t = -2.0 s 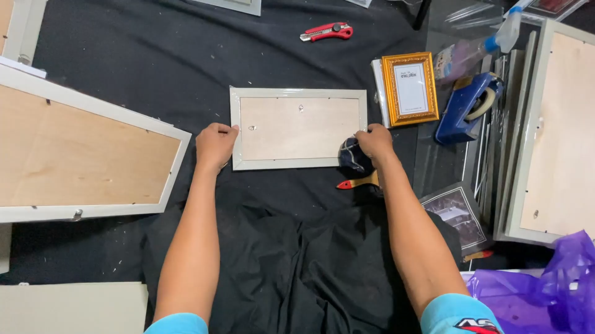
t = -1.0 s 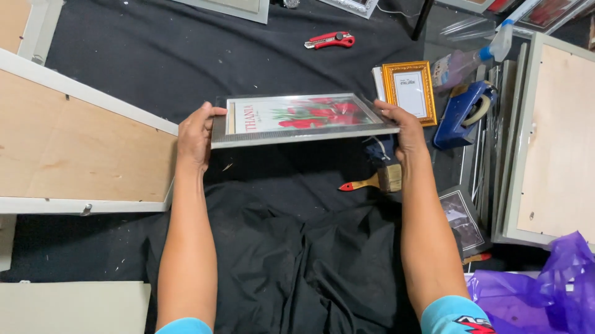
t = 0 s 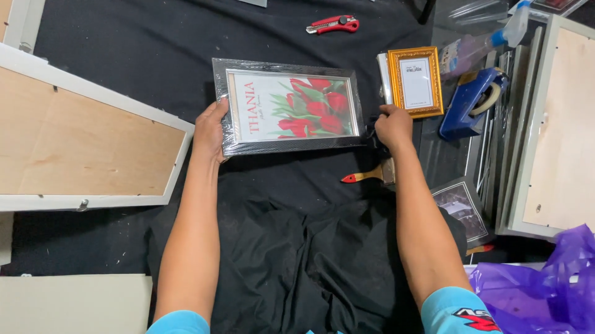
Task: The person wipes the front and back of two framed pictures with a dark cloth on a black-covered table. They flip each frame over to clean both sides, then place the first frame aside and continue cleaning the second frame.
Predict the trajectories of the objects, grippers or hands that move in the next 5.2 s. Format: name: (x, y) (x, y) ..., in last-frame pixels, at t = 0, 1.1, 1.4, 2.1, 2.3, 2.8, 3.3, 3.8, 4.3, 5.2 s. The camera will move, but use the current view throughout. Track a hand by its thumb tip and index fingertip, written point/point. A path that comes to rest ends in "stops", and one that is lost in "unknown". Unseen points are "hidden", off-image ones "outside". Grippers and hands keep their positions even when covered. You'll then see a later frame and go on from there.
dark blue cloth: (374, 135) (252, 137) (352, 131) (331, 116) (340, 113) (282, 99) (274, 99) (336, 84) (226, 72) (349, 83)
left hand: (232, 98)/(237, 102) (235, 96)/(241, 101) (235, 97)/(241, 103) (235, 98)/(242, 103) (226, 87)/(239, 91) (215, 90)/(242, 94) (216, 86)/(228, 89) (236, 92)/(243, 114) (235, 95)/(242, 108) (240, 97)/(245, 109)
right hand: (381, 115)/(381, 107) (246, 163)/(250, 137) (331, 139)/(352, 135) (317, 133)/(331, 124) (318, 120)/(335, 115) (272, 120)/(280, 99) (250, 106)/(259, 87) (327, 98)/(340, 88) (213, 91)/(223, 68) (344, 93)/(353, 90)

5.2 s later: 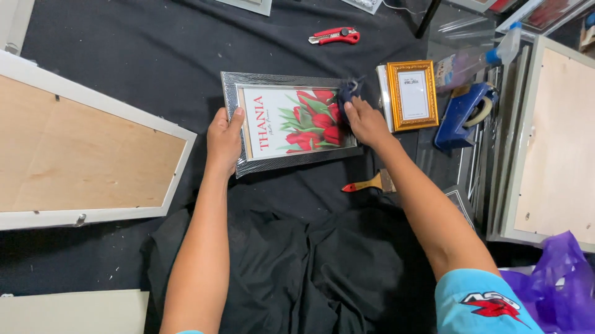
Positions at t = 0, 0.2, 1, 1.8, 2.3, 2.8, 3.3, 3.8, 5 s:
dark-bordered tulip picture frame: (294, 121) (291, 121) (282, 122) (282, 124) (283, 121) (290, 121) (288, 122) (293, 129) (299, 124)
dark blue cloth: (349, 94) (353, 127) (236, 102) (293, 125) (340, 112) (230, 91) (347, 103) (376, 161) (380, 152)
left hand: (246, 108)/(250, 120) (245, 109)/(250, 123) (189, 100)/(226, 87) (195, 102)/(236, 128) (198, 101)/(243, 124) (199, 95)/(243, 105) (236, 98)/(247, 124) (240, 111)/(243, 120) (132, 109)/(187, 89)
right hand: (344, 104)/(352, 100) (346, 139)/(352, 142) (229, 118)/(236, 90) (283, 143)/(293, 127) (332, 126)/(341, 115) (229, 121)/(232, 90) (345, 122)/(351, 105) (389, 144)/(385, 140) (389, 120)/(381, 102)

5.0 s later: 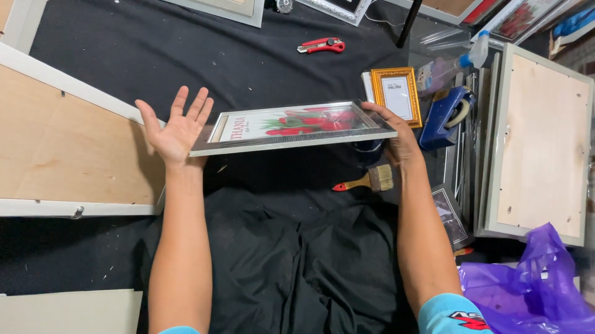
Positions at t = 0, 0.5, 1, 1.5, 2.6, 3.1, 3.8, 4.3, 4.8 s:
dark-bordered tulip picture frame: (291, 125) (297, 132) (293, 139) (289, 140) (294, 139) (296, 137) (295, 137) (299, 129) (305, 127)
dark blue cloth: (368, 150) (363, 151) (351, 157) (343, 135) (303, 138) (243, 106) (343, 135) (328, 119) (292, 120)
left hand: (134, 105)/(185, 90) (229, 117)/(225, 107) (235, 123)/(228, 117) (236, 125)/(223, 115) (235, 136)/(225, 127) (238, 132)/(231, 122) (243, 137)/(230, 124) (255, 128)/(234, 106) (268, 137)/(251, 109)
right hand: (375, 120)/(367, 103) (367, 117)/(366, 126) (352, 127)/(357, 130) (346, 132)/(353, 119) (298, 153)/(300, 140) (246, 122)/(241, 110) (340, 149)/(341, 141) (326, 136)/(332, 123) (295, 140)/(291, 122)

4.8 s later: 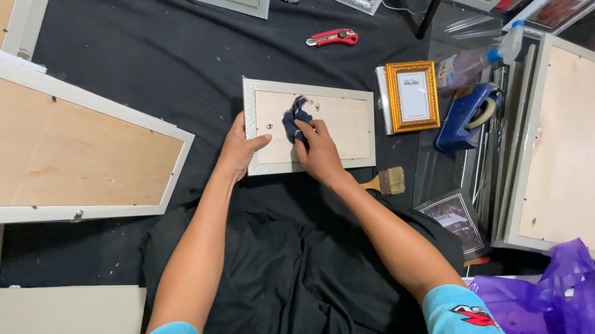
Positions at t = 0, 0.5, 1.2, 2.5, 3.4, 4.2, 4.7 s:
dark-bordered tulip picture frame: (311, 127) (309, 129) (311, 138) (303, 135) (289, 161) (77, 307) outside
dark blue cloth: (297, 120) (359, 125) (250, 99) (347, 126) (355, 178) (229, 257) (202, 316)
left hand: (272, 137)/(255, 107) (264, 134)/(252, 116) (247, 140)/(240, 136) (254, 127)/(232, 129) (249, 192)/(232, 180) outside outside
right hand: (299, 140)/(296, 122) (351, 140)/(356, 135) (251, 117)/(247, 103) (338, 149)/(341, 139) (363, 145)/(383, 138) (216, 242)/(219, 233) (166, 289)/(144, 272)

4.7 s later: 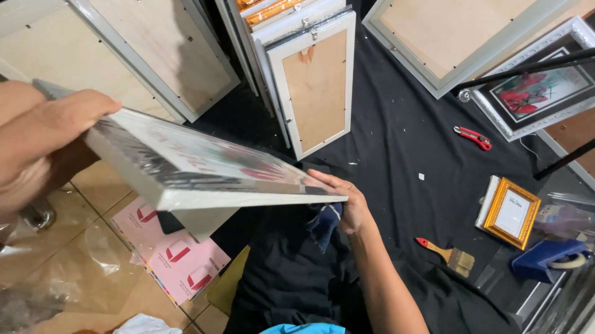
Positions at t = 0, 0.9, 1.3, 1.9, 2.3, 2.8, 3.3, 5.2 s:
dark-bordered tulip picture frame: (214, 167) (170, 65) (170, 62) (164, 56) (171, 50) (168, 62) stops
dark blue cloth: (324, 223) (242, 152) (230, 150) (223, 153) (241, 151) (378, 82) (388, 28) (351, 42)
left hand: (84, 138)/(132, 117) (113, 16)/outside (127, 5)/outside (116, 10)/outside (123, 14)/outside (376, 111)/(381, 76) (384, 35)/(380, 32) unknown
right hand: (325, 187)/(310, 172) (237, 130)/(237, 126) (230, 129)/(226, 124) (223, 142)/(212, 126) (238, 129)/(227, 125) (387, 110)/(388, 66) (395, 35)/(398, 23) (341, 55)/(348, 47)

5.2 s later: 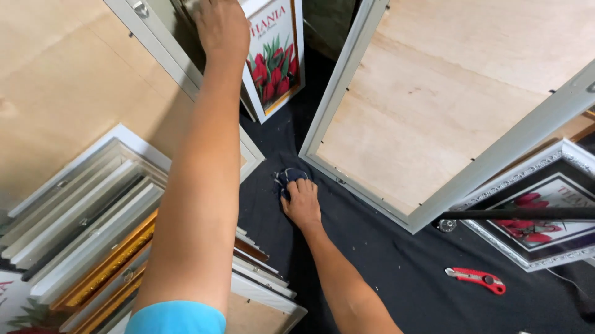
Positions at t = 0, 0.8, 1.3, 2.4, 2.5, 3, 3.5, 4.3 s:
dark blue cloth: (291, 179) (309, 194) outside outside outside outside outside outside
white tulip picture frame with gold trim: hidden outside (423, 308) (397, 332) (395, 331) outside (393, 332) outside
right hand: (283, 195)/(289, 186) (306, 204)/(306, 198) outside outside outside outside outside outside

